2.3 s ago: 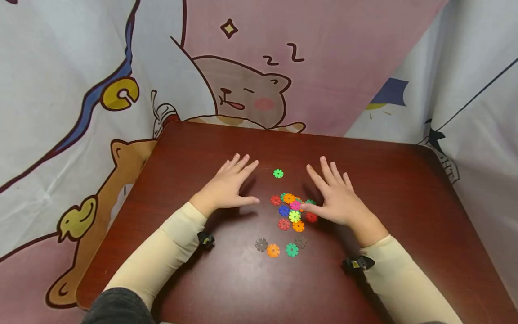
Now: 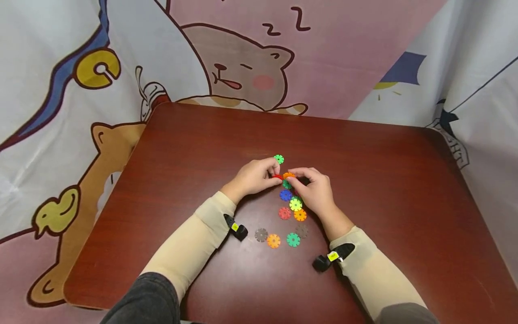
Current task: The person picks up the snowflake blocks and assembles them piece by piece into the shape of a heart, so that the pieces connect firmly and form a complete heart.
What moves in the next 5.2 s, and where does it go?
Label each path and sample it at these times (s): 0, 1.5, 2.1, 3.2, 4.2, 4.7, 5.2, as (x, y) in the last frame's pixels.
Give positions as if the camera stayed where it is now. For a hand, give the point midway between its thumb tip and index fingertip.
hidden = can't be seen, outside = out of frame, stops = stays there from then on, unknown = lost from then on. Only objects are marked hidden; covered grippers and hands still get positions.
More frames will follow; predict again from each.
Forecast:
green snowflake block: (287, 184) (287, 184) (287, 184) (290, 180) (296, 174) stops
right hand: (295, 175) (293, 175) (291, 176) (294, 181) (297, 173) (302, 165) (302, 164)

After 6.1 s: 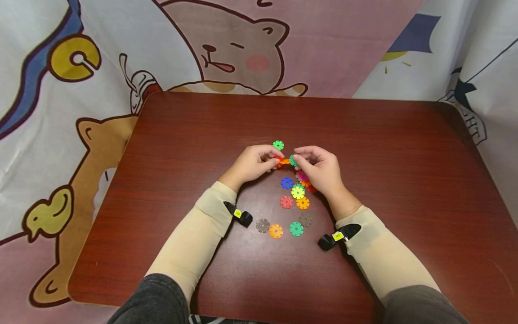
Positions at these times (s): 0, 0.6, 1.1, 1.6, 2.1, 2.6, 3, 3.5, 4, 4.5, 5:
red snowflake block: (278, 162) (277, 159) (277, 158) (277, 159) (278, 163) (272, 162) (266, 158) (264, 155) stops
orange snowflake block: (285, 161) (285, 158) (285, 158) (283, 158) (284, 162) (281, 162) (275, 158) (272, 155) stops
green snowflake block: (294, 160) (297, 157) (296, 157) (294, 157) (291, 159) (289, 159) (285, 158) stops
blue snowflake block: (287, 183) (287, 183) (287, 183) (287, 183) (287, 183) (287, 183) (287, 183) (287, 183) (285, 181) (286, 177) (290, 163)
right hand: (301, 154) (303, 152) (301, 154) (299, 155) (297, 158) (294, 160) (293, 163) (292, 177) (290, 183) (291, 179) (298, 161)

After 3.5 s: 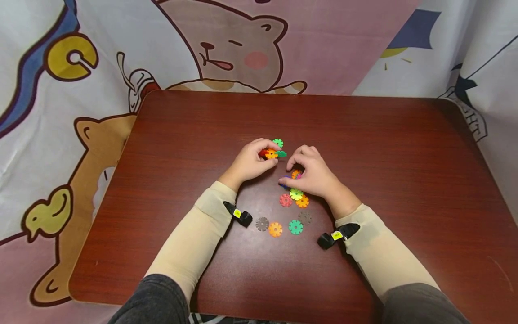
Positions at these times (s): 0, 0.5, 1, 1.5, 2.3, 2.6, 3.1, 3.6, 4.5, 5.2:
blue snowflake block: (286, 184) (285, 180) (285, 176) (289, 161) (289, 160) (290, 160) (290, 157) stops
right hand: (291, 176) (289, 182) (290, 177) (297, 159) (292, 159) (295, 159) (295, 158) (297, 153) (296, 154) (293, 157)

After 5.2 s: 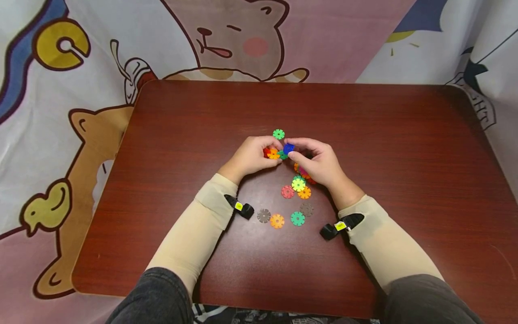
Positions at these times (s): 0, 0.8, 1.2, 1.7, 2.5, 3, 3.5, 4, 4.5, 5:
red snowflake block: (267, 151) (267, 151) (266, 145) (274, 134) (260, 132) (256, 132) (260, 135) (264, 139) (266, 141) (267, 144)
orange snowflake block: (274, 154) (274, 156) (274, 151) (275, 142) (265, 139) (262, 138) (265, 142) (269, 146) (269, 149) (270, 150)
green snowflake block: (282, 155) (283, 155) (282, 152) (278, 148) (272, 144) (269, 140) (272, 145) (274, 149) (274, 151) (275, 153)
blue snowflake block: (289, 148) (290, 150) (289, 148) (286, 149) (279, 140) (275, 137) (279, 142) (281, 147) (282, 151) (282, 153)
orange snowflake block: hidden hidden hidden hidden (298, 166) (298, 165) (295, 162) (294, 156) (297, 150) (294, 151)
green snowflake block: hidden hidden hidden hidden hidden hidden (303, 159) (306, 155) (314, 185) (314, 185)
left hand: (287, 156) (285, 156) (286, 152) (283, 143) (275, 140) (276, 138) (279, 143) (282, 148) (284, 150) (285, 154)
right hand: (295, 148) (299, 150) (298, 149) (295, 151) (298, 162) (297, 162) (294, 160) (297, 155) (303, 146) (301, 149)

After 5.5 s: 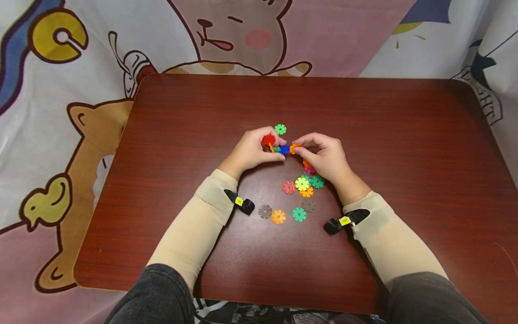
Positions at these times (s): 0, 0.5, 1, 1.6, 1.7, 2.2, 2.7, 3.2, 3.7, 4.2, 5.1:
orange snowflake block: (295, 148) (292, 150) (290, 150) (289, 153) (290, 151) (289, 152) (293, 144) (287, 139) (292, 147) (289, 143) (287, 143)
orange snowflake block: (306, 164) (306, 164) (306, 164) (306, 164) (306, 164) (306, 164) (306, 164) (306, 164) (306, 160) (307, 151) (303, 150)
left hand: (287, 152) (289, 153) (288, 155) (290, 156) (290, 154) (292, 154) (291, 150) (283, 141) (286, 142) (287, 141) (291, 142)
right hand: (301, 147) (297, 150) (296, 152) (294, 153) (296, 151) (295, 152) (300, 144) (306, 155) (309, 160) (310, 154) (304, 153)

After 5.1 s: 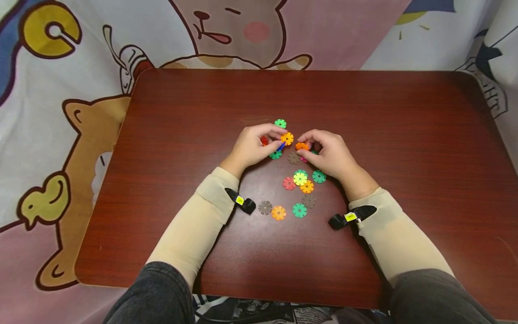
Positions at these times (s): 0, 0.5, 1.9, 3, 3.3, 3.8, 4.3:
red snowflake block: (264, 140) (266, 140) hidden hidden hidden (263, 163) (265, 164)
green snowflake block: (276, 154) (276, 155) (283, 160) stops

